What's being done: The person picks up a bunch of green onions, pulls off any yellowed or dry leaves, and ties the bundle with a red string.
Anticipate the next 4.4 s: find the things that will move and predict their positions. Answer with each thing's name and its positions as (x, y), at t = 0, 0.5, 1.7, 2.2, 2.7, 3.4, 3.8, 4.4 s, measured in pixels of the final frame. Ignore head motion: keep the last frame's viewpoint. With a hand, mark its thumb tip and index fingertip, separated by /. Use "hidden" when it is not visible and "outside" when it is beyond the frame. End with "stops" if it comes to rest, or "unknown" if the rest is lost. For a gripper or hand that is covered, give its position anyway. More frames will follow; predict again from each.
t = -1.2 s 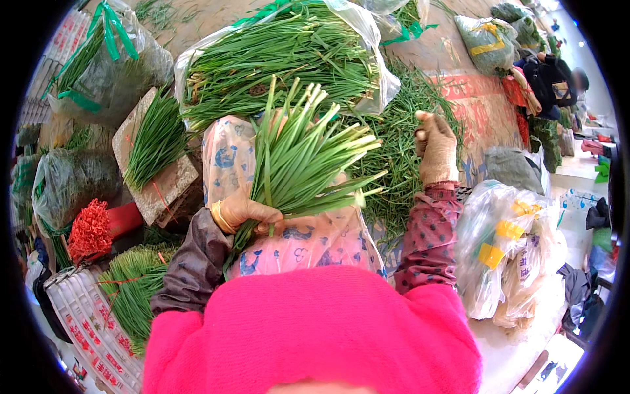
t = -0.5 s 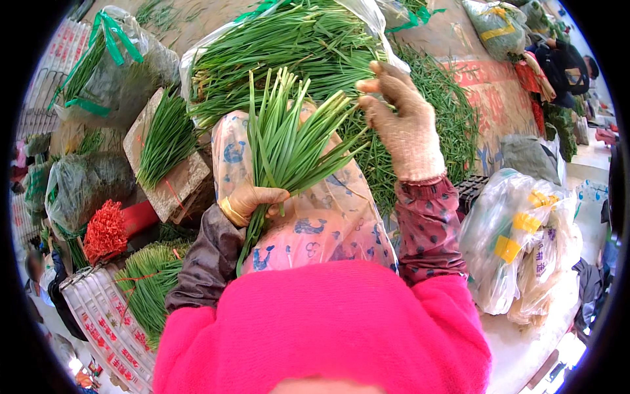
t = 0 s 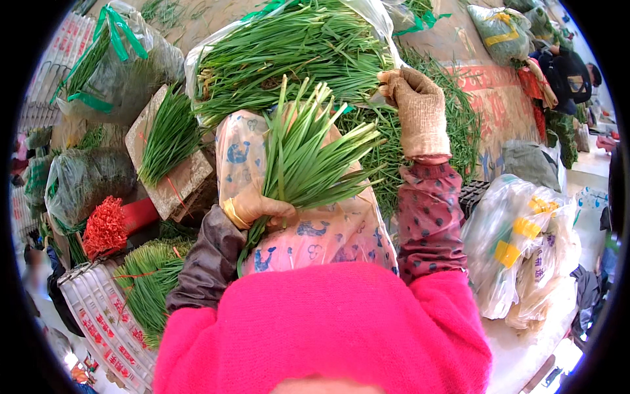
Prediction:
bunch of green onions: (300, 165) (300, 167) (265, 146) (260, 141) (252, 139) (267, 157) (314, 153) (316, 182)
left hand: (293, 212)/(295, 197) (290, 217)/(294, 197) (252, 188)/(284, 165) (252, 181)/(276, 157) (242, 186)/(271, 164) (259, 204)/(276, 168) (280, 193)/(285, 139) (298, 191)/(308, 159)
right hand: (381, 84)/(371, 78) (382, 77)/(376, 81) (318, 113)/(313, 103) (286, 176)/(293, 176) (367, 142)/(367, 129) (424, 112)/(433, 103) (356, 109)/(321, 106) (367, 94)/(307, 117)

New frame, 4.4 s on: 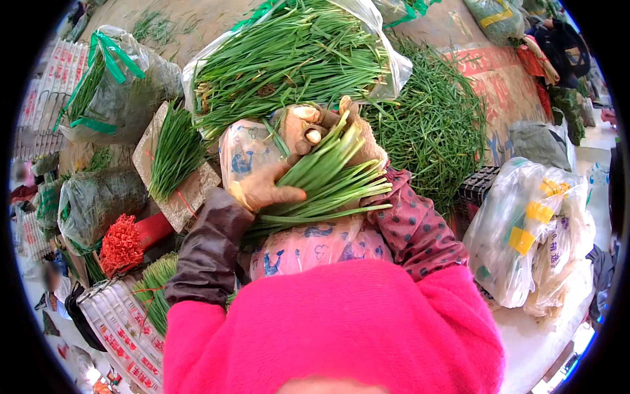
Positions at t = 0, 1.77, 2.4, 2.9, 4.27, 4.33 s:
bunch of green onions: (320, 185) (313, 189) (308, 195) (436, 77) (208, 173) (206, 173)
left hand: (303, 196)/(311, 162) (304, 201)/(311, 178) (292, 187)/(314, 178) (250, 183)/(260, 182) (153, 153)/(159, 137) (144, 169)/(147, 155)
right hand: (361, 93)/(304, 123) (482, 124)/(487, 117) (339, 184)/(313, 116) (519, 41)/(507, 35) (241, 144)/(216, 116) (259, 161)/(235, 136)

